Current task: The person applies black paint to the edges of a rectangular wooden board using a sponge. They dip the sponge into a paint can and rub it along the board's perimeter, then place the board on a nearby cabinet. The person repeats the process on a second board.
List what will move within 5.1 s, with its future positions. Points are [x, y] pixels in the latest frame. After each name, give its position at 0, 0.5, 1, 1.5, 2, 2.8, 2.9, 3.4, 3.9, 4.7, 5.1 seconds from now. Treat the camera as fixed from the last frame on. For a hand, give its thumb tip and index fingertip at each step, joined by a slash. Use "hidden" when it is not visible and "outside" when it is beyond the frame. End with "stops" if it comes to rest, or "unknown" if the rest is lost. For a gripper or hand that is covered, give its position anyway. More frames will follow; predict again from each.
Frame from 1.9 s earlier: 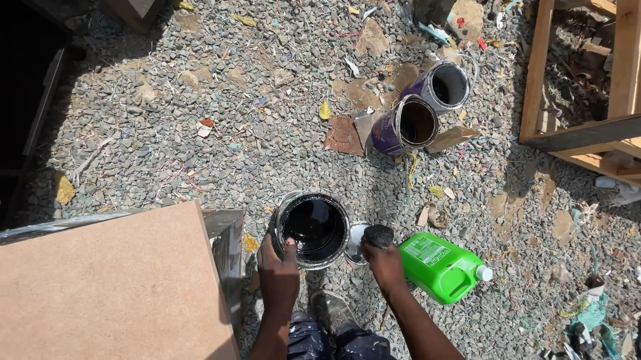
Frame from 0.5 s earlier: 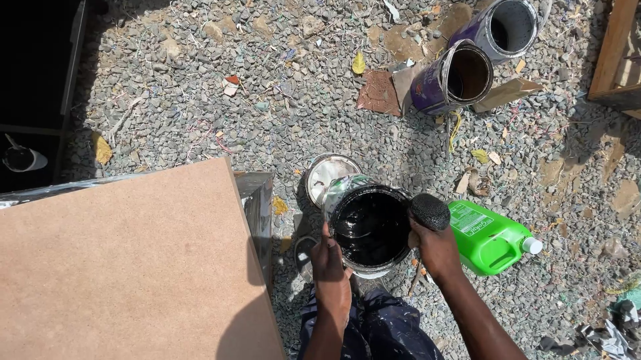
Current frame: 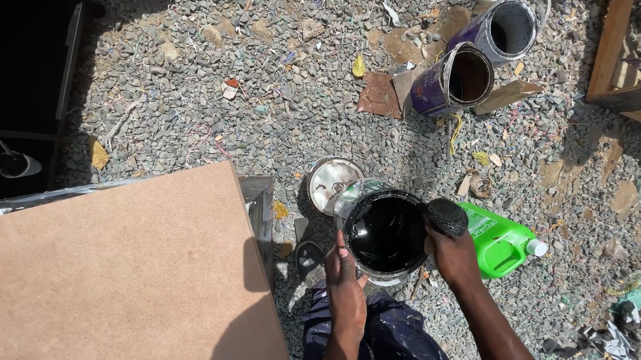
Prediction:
open can of black paint: [382, 231] [358, 205] [352, 192] stops
paint-soaked sponge: [446, 217] [416, 194] [406, 180] [408, 207] [367, 205] [348, 180] [347, 180] [346, 194] [336, 207] [341, 206] [351, 210]
left hand: [337, 252]/[336, 234] [321, 207]/[317, 200] [318, 201]/[313, 197] [331, 243]/[315, 233] [330, 247]/[316, 232] [339, 244]/[325, 229] [339, 245]/[325, 229] [331, 240]/[327, 227] [321, 237]/[323, 227] [312, 241]/[322, 230] [306, 245]/[323, 232]
right hand: [426, 223]/[424, 218] [396, 195]/[393, 212] [388, 185]/[390, 203] [415, 226]/[425, 205] [384, 201]/[374, 211] [354, 180]/[351, 180] [353, 180]/[351, 183] [352, 184]/[353, 191] [336, 203]/[338, 203] [350, 202]/[345, 200] [354, 202]/[350, 198]

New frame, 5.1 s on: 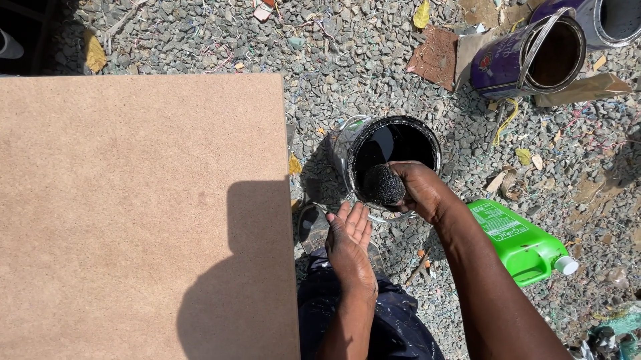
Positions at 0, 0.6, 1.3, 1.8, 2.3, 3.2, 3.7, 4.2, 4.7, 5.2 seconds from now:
paint-soaked sponge: [384, 185] [371, 198] [369, 182] [438, 211] [428, 241] [309, 289] [295, 259] [325, 262] [349, 284] [326, 346]
rectangular wooden board: [135, 220] [135, 220] [135, 220] [135, 220] [135, 220] [76, 226] [75, 223] [82, 218] [91, 232] [98, 232]
left hand: [327, 215]/[347, 203] [331, 218]/[349, 205] [332, 218]/[349, 204] [379, 269]/[379, 241] [316, 228]/[290, 253] [166, 145]/[98, 98] [162, 136]/[91, 97] [167, 131]/[100, 92] [230, 173]/[165, 126] [266, 186]/[187, 138]
right hand: [391, 176]/[384, 170] [376, 189]/[376, 190] [381, 181]/[375, 173] [441, 203]/[427, 213] [453, 241]/[412, 219] [317, 300]/[314, 281] [305, 276]/[304, 272] [343, 268]/[326, 270] [355, 298]/[351, 265] [327, 342]/[334, 336]

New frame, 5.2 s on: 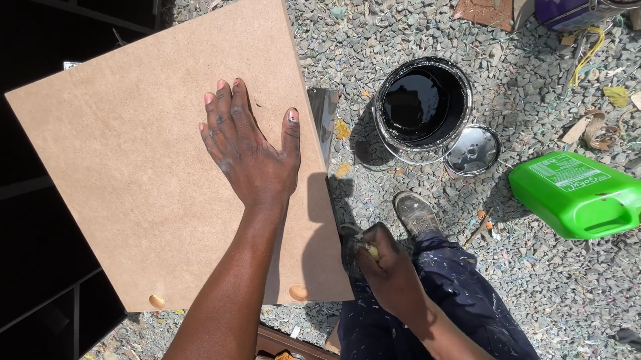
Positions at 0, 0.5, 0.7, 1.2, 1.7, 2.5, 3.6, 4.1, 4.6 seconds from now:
paint-soaked sponge: [356, 252] [376, 288] [372, 280] [340, 183] [300, 41] [328, 133] [346, 133] [367, 165] [360, 54]
rectangular wooden board: [195, 165] [200, 165] [199, 160] [198, 158] [198, 165] [199, 177] [202, 166] [210, 197] [206, 198]
left hand: [291, 109]/[236, 79] [292, 110]/[241, 85] [283, 90]/[243, 87] [269, 75]/[222, 51] [274, 81]/[221, 54] [278, 87]/[224, 57] [280, 79]/[226, 53] [313, 122]/[263, 88] [313, 122]/[265, 87]
right hand: [355, 248]/[363, 246] [380, 285]/[383, 271] [373, 286]/[378, 272] [345, 185]/[347, 180] [310, 57]/[311, 50] [335, 128]/[333, 125] [358, 139]/[343, 143] [375, 170]/[374, 156] [372, 41]/[361, 30]

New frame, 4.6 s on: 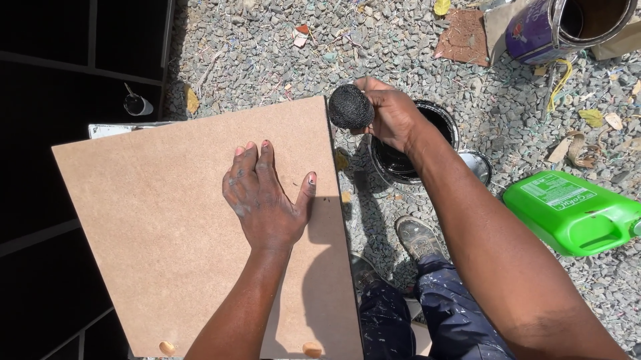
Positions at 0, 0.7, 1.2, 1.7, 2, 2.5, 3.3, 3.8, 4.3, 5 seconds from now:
paint-soaked sponge: [350, 107] [340, 116] [356, 227] outside [404, 327] [359, 297] [337, 286] [398, 336] [376, 296] [346, 90]
rectangular wooden board: [215, 242] [217, 236] [218, 230] [220, 255] [214, 261] [213, 264] [204, 258] [207, 261] [207, 248] [205, 245]
left hand: [312, 172]/[268, 144] [317, 174]/[270, 143] [309, 168]/[268, 142] [302, 172]/[265, 151] [287, 197]/[247, 172] [250, 198]/[215, 190] [246, 198]/[208, 186] [245, 194]/[209, 190] [251, 186]/[213, 182] [248, 194]/[213, 180]
right hand: [359, 96]/[349, 88] [344, 112]/[332, 104] [345, 214]/[331, 214] [380, 353]/[367, 349] [412, 323]/[400, 304] [382, 311]/[360, 305] [343, 297]/[352, 297] [405, 345]/[402, 329] [375, 278]/[375, 284] [355, 89]/[347, 73]

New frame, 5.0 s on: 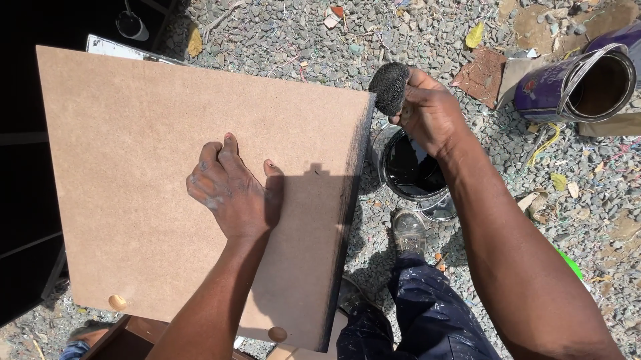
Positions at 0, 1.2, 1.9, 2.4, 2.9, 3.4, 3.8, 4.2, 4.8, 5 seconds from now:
paint-soaked sponge: [390, 88] [422, 209] [273, 111] [280, 106] [372, 180] [423, 220] [402, 252] [390, 276] [389, 318] [380, 280]
rectangular wooden board: [205, 205] [205, 211] [203, 219] [210, 211] [221, 179] [211, 199] [239, 170] [257, 152] [254, 143] [256, 141]
left hand: [265, 164]/[230, 138] [263, 168]/[229, 145] [246, 174]/[222, 156] [181, 291]/[169, 308] [127, 217]/[100, 222] [317, 161]/[268, 131] [317, 119]/[262, 90] stops
right hand: [400, 90]/[396, 72] [433, 221]/[433, 227] [287, 103]/[284, 105] [294, 96]/[298, 104] [386, 187]/[382, 178] [442, 223]/[435, 206] [412, 245]/[406, 237] [393, 268]/[392, 266] [399, 317]/[395, 323] [388, 276]/[382, 272]

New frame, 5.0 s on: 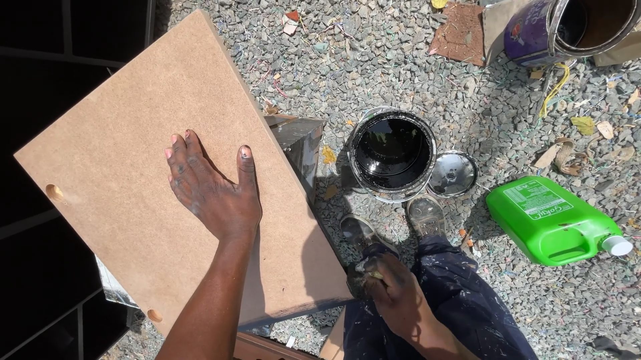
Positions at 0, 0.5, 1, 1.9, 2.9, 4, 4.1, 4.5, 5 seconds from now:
paint-soaked sponge: [362, 277] [363, 292] [299, 160] [363, 290] [351, 256] [390, 189] [388, 170] [385, 140] [394, 135]
rectangular wooden board: [187, 185] [186, 186] [183, 184] [182, 177] [183, 189] [171, 205] stops
left hand: [242, 149]/[187, 133] [244, 153]/[190, 136] [241, 152]/[190, 135] [236, 148]/[191, 133] [231, 154]/[190, 139] [230, 154]/[190, 137] [225, 154]/[188, 138] [344, 236]/[350, 208] [393, 243]/[391, 217]
right hand: [368, 272]/[364, 269] [364, 291]/[364, 297] [310, 169]/[316, 171] [371, 291]/[377, 288] [352, 254]/[356, 255] [392, 186]/[398, 186] [390, 172]/[398, 169] [384, 148]/[391, 143] [397, 141]/[399, 141]

